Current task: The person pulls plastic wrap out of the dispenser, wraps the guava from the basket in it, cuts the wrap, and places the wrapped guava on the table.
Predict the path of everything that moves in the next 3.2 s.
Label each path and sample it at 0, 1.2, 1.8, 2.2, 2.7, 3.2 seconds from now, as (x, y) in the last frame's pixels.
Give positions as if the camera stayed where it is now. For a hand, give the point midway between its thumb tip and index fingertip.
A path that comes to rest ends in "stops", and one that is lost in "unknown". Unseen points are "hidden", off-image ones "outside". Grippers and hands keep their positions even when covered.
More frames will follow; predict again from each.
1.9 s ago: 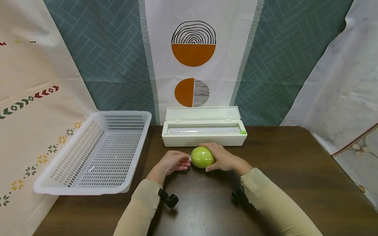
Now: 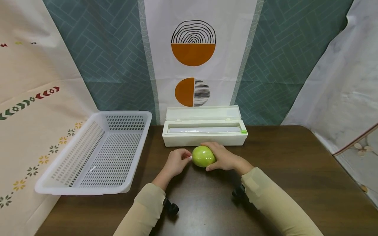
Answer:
green guava in clear plastic wrap: (203, 156) (203, 156) (207, 155) (208, 155) (212, 155) (217, 154)
left hand: (189, 158) (189, 157) (194, 151) stops
right hand: (202, 157) (201, 156) (209, 156) (211, 156) (215, 155) (220, 151)

